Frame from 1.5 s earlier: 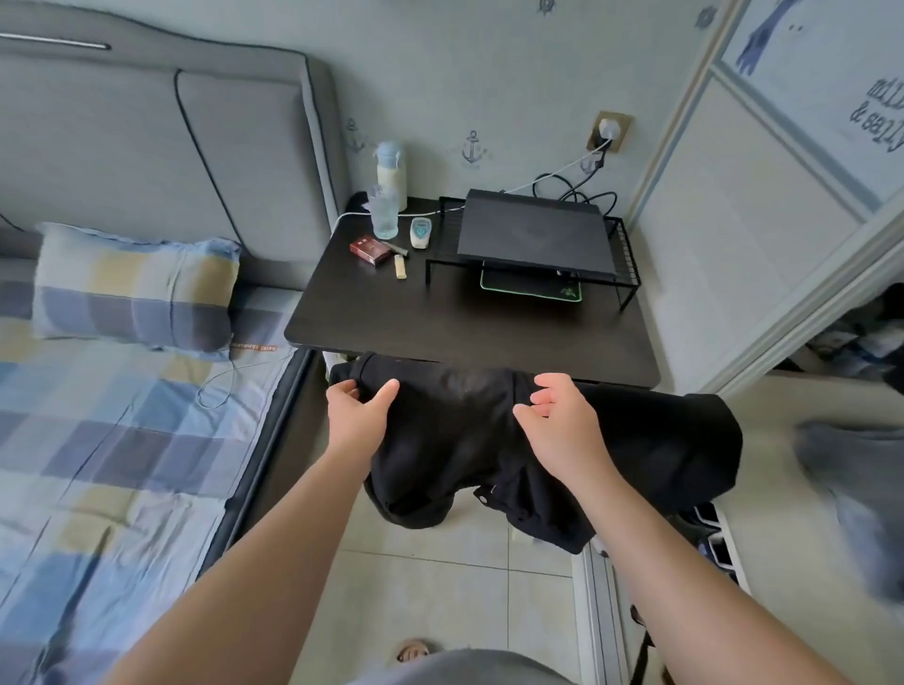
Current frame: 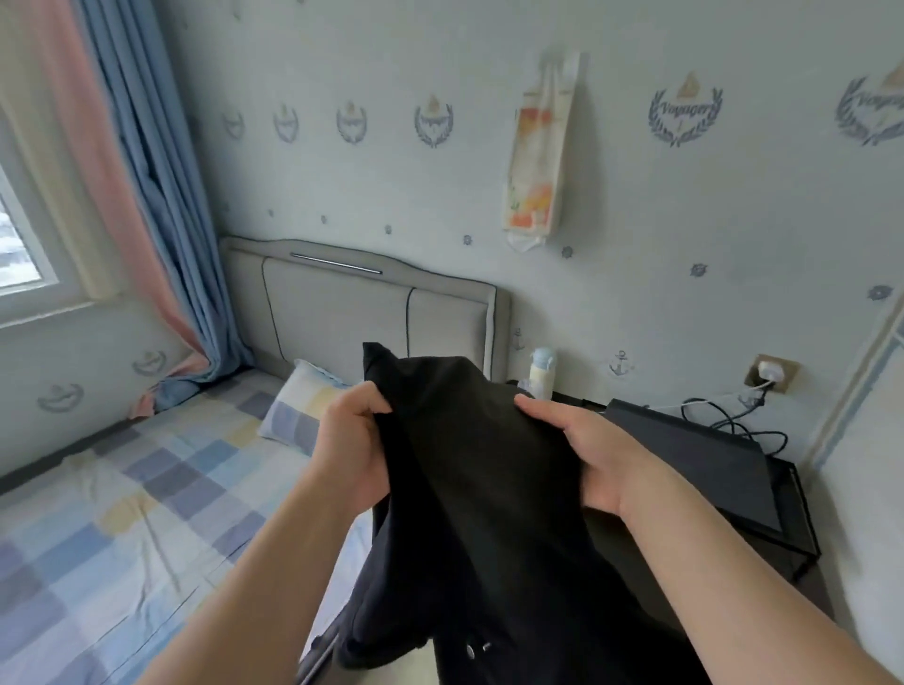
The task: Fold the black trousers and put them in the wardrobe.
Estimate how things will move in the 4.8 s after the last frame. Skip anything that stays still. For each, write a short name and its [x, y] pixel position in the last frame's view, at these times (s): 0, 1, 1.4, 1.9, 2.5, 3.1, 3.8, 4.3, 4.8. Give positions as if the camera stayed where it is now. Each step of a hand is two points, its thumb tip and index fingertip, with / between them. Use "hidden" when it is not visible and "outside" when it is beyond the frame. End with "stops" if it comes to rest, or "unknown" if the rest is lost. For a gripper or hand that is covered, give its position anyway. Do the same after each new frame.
black trousers: [487, 530] outside outside outside outside outside [58, 469] [72, 461] [36, 445]
left hand: [404, 417]/[402, 407] outside outside outside outside outside [86, 449]/[58, 419] [80, 452]/[94, 463] outside/[3, 386]
right hand: [514, 405]/[496, 420] outside outside outside outside [12, 468]/[1, 472] [44, 425]/[24, 421] [88, 374]/[56, 370] [46, 473]/[37, 466]

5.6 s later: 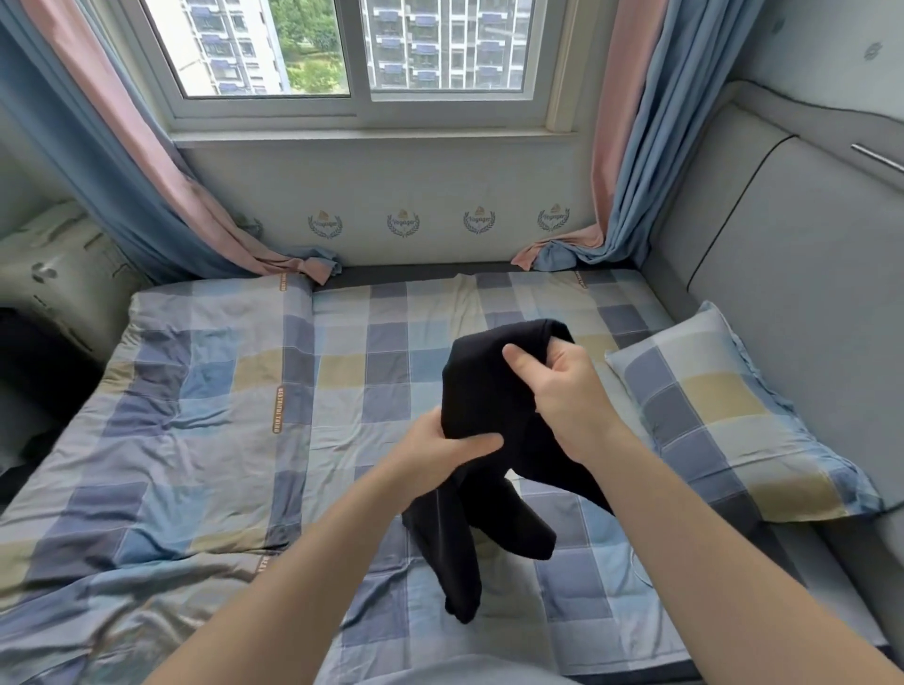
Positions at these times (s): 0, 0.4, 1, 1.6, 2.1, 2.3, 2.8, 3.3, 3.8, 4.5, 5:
black trousers: [487, 445] [480, 481] [455, 476] [483, 498] [483, 477] [461, 473] [442, 478] [489, 477] [501, 506] [446, 458] [462, 450]
left hand: [503, 434]/[497, 411] [474, 394]/[486, 394] [447, 333]/[452, 338] [461, 384]/[432, 357] [498, 412]/[470, 379] [447, 368]/[447, 372] [412, 331]/[420, 346] [439, 401]/[410, 381] [503, 440]/[507, 423] [407, 345]/[409, 348] [427, 345]/[437, 351]
right hand: [507, 344]/[491, 344] [505, 352]/[485, 348] [489, 462]/[477, 461] [512, 370]/[496, 379] [496, 338]/[472, 352] [498, 357]/[483, 342] [475, 479]/[482, 488] [519, 375]/[531, 403] [504, 345]/[506, 364] [465, 427]/[476, 400] [512, 411]/[510, 423]

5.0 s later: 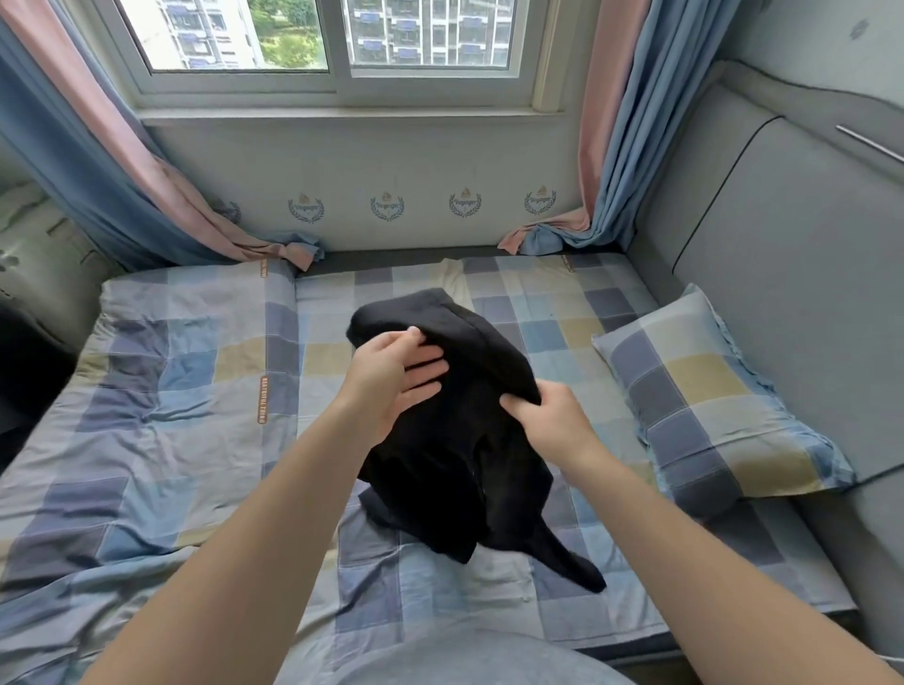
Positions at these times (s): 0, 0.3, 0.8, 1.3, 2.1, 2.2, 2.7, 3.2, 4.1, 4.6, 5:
black trousers: [455, 438] [499, 485] [441, 496] [424, 453] [438, 476] [450, 467] [473, 471] [447, 491] [448, 489] [442, 510] [439, 492]
left hand: [417, 331]/[427, 337] [495, 431]/[496, 410] [442, 383]/[447, 381] [380, 367]/[388, 374] [411, 415]/[423, 423] [433, 447]/[436, 466] [460, 394]/[439, 384] [412, 367]/[395, 368] [291, 494]/[300, 484] [270, 527]/[283, 527] [291, 496]/[304, 489]
right hand: [504, 398]/[503, 410] [515, 356]/[510, 353] [506, 353]/[498, 349] [434, 462]/[452, 417] [503, 412]/[508, 423] [515, 386]/[519, 398] [489, 339]/[498, 343] [470, 405]/[473, 396] [615, 445]/[599, 428] [616, 461]/[584, 450] [597, 441]/[577, 433]

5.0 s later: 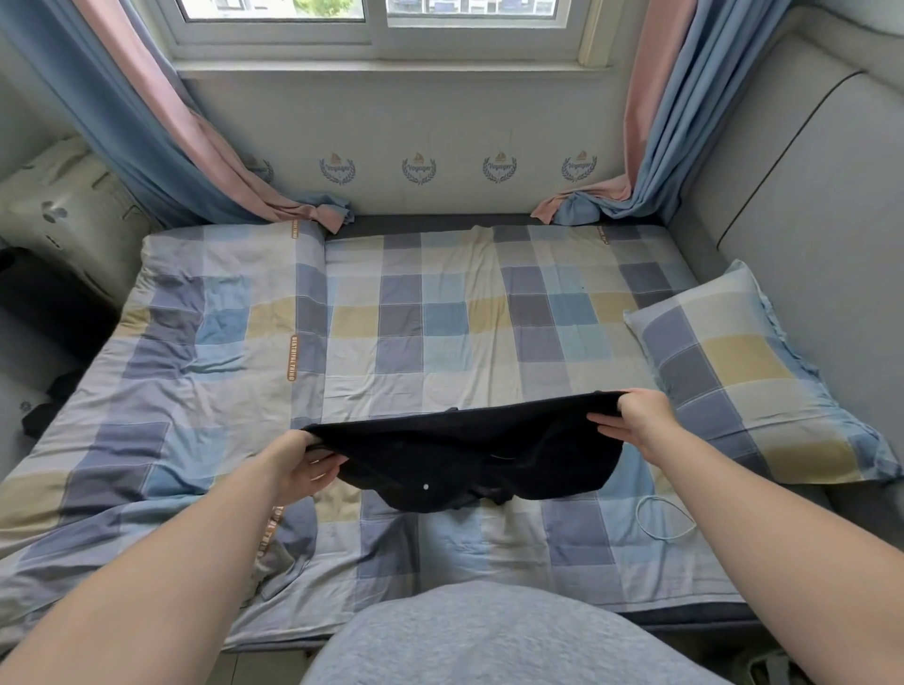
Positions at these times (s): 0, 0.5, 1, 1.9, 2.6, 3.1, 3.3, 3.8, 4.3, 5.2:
black trousers: [463, 452] [463, 449] [467, 428] [454, 75] outside outside outside outside outside hidden
left hand: [320, 446]/[333, 440] [331, 446]/[336, 424] [324, 383]/[321, 398] outside outside outside outside outside unknown
right hand: [627, 412]/[606, 403] [633, 410]/[618, 406] [616, 362]/[632, 378] outside outside outside outside outside outside unknown

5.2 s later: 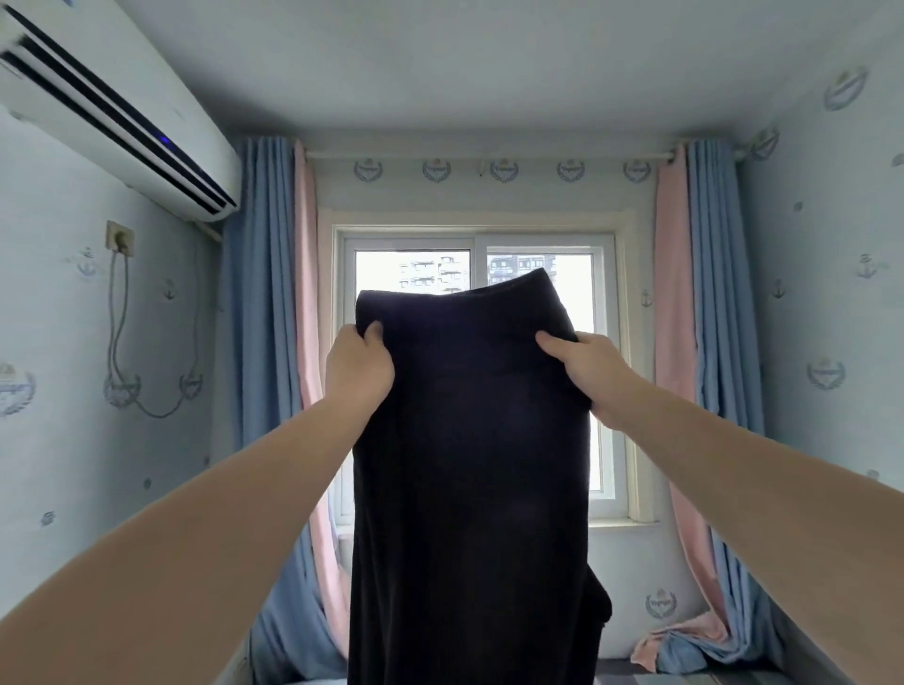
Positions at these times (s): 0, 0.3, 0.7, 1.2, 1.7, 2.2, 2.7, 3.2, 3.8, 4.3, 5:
black trousers: [473, 487] [506, 600] outside outside outside outside outside outside outside outside outside
left hand: [368, 320]/[373, 331] [347, 336]/[356, 375] [310, 353]/[324, 397] [291, 593]/[295, 630] outside outside outside outside outside outside unknown
right hand: [536, 333]/[532, 343] [600, 349]/[587, 360] [634, 354]/[615, 371] [463, 583]/[458, 593] outside outside outside outside outside outside unknown

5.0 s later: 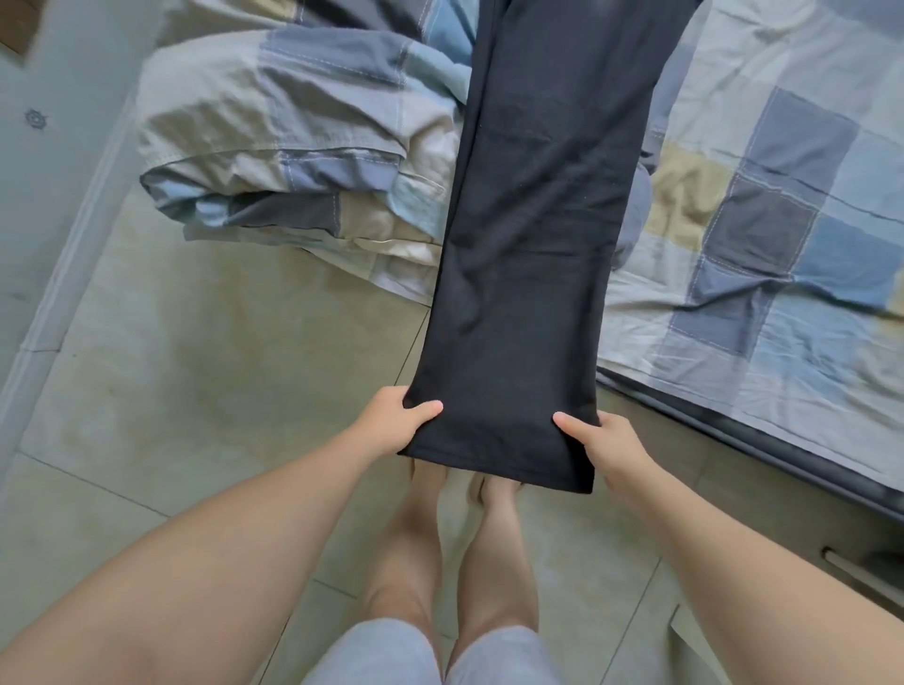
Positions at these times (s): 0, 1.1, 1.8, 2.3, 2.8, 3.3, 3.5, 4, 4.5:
black trousers: [534, 233] [512, 365] [455, 467] [527, 170] [545, 105] [550, 86] [550, 86] [550, 86] [530, 141]
left hand: [438, 405]/[438, 405] outside outside [309, 119]/[328, 159] outside outside outside [460, 211]/[467, 231] [412, 271]/[408, 264]
right hand: [551, 416]/[554, 422] outside outside [845, 275]/[808, 296] outside outside outside/[655, 13] [568, 233]/[547, 243] [532, 313]/[529, 328]

